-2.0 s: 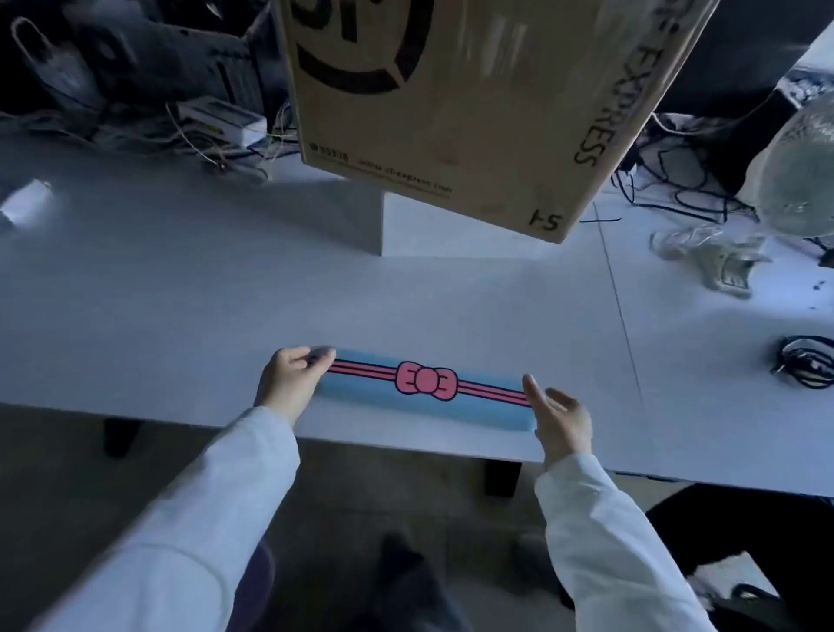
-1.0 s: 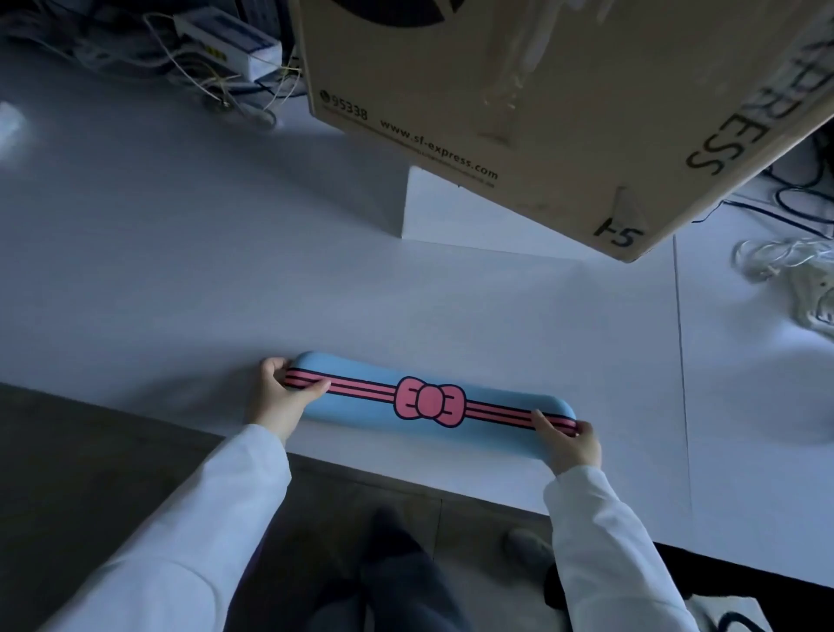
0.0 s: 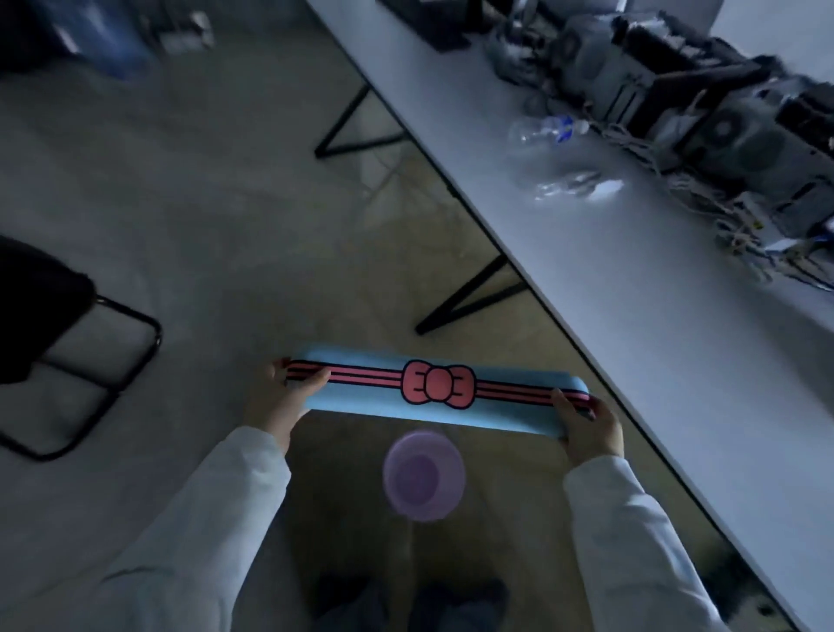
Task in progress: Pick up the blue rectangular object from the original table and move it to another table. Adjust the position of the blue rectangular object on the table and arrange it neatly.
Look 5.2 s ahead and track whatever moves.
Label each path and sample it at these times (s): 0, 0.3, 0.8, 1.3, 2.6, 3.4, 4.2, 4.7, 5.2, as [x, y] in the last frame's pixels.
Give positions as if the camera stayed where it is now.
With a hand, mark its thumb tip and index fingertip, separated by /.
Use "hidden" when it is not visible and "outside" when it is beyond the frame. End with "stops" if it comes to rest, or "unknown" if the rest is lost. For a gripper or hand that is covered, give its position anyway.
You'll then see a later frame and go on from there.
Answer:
blue wrist rest with pink bow: [438, 388] [319, 351] [259, 246] [239, 153] [293, 32] [335, 30] [370, 46] [367, 51] [368, 56]
left hand: [330, 365]/[307, 354] [175, 350]/[154, 346] [126, 231]/[125, 239] [123, 115]/[120, 125] outside outside outside outside outside/[375, 2]
right hand: [546, 391]/[558, 395] [411, 325]/[429, 324] [326, 196]/[346, 207] [296, 106]/[317, 121] outside/[347, 15] [358, 10]/[365, 24] [373, 28]/[371, 37] [362, 34]/[358, 47] [363, 37]/[360, 58]

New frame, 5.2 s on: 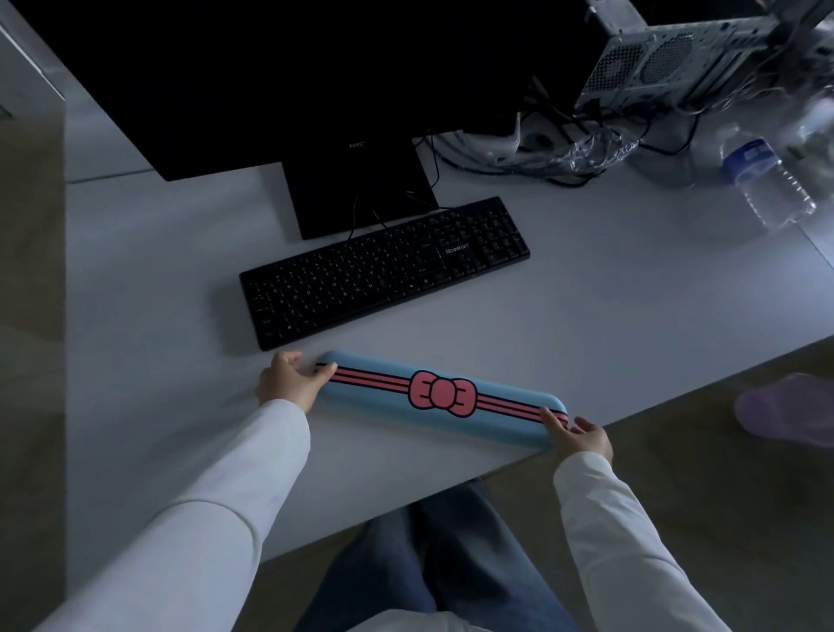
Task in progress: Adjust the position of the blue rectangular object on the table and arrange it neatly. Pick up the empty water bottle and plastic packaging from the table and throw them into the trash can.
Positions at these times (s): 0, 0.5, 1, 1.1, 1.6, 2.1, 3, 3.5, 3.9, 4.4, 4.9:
blue wrist rest with pink bow: [442, 397] [444, 398] [436, 372] [440, 369] [440, 367] [436, 373] [421, 362] [421, 362] [421, 362] hidden hidden
left hand: [335, 364]/[301, 356] [343, 382]/[312, 374] [338, 399]/[302, 403] [342, 397]/[308, 401] [368, 376]/[348, 368] [420, 364]/[403, 342] [460, 353]/[444, 335] [708, 319]/[689, 314] [809, 291]/[783, 289] [828, 202]/[779, 198] [799, 164]/[743, 171]
right hand: [541, 408]/[563, 419] [545, 404]/[557, 402] [534, 334]/[544, 324] [535, 327]/[545, 317] [512, 322]/[522, 301] [462, 350]/[449, 328] [629, 320]/[639, 288] [832, 340]/[825, 325] outside outside outside

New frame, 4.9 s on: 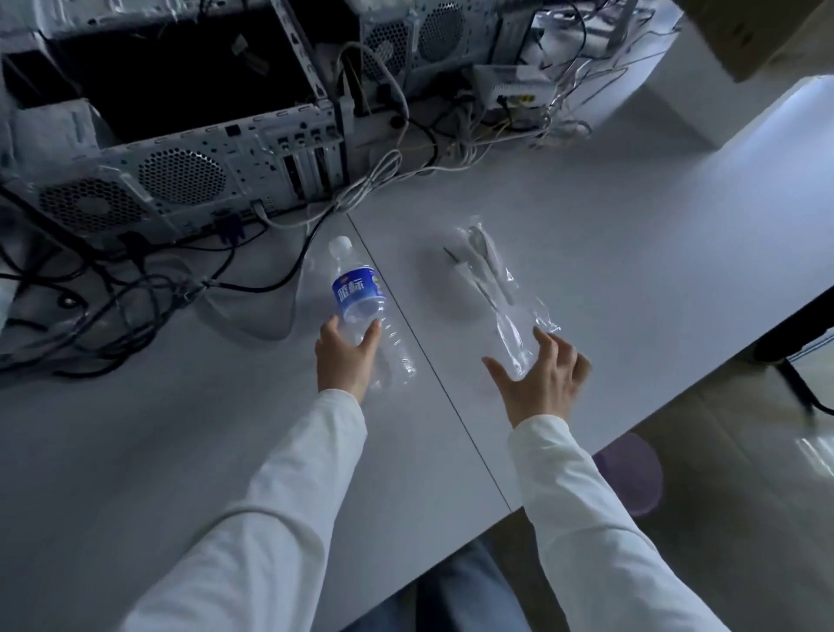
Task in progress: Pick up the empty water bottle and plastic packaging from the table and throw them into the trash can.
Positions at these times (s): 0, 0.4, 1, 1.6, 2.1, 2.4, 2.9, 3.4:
clear water bottle with blue label: [369, 317] [367, 312] [398, 325] [519, 383] [706, 475] [726, 508] [623, 478] [619, 477]
clear plastic packaging: [502, 295] [502, 295] [510, 301] [621, 416] [818, 531] [826, 575] [663, 519] [624, 494]
left hand: [378, 318]/[340, 316] [396, 296]/[361, 308] [419, 312]/[396, 315] [548, 378]/[511, 364] [759, 482]/[702, 449] [777, 512]/[724, 480] [655, 482]/[632, 471] [637, 445]/[625, 444]
right hand: [485, 356]/[538, 326] [483, 311]/[524, 275] [509, 313]/[515, 315] [619, 421]/[618, 429] [823, 535]/[812, 540] outside/[831, 585] [665, 517]/[662, 522] [666, 481]/[648, 485]

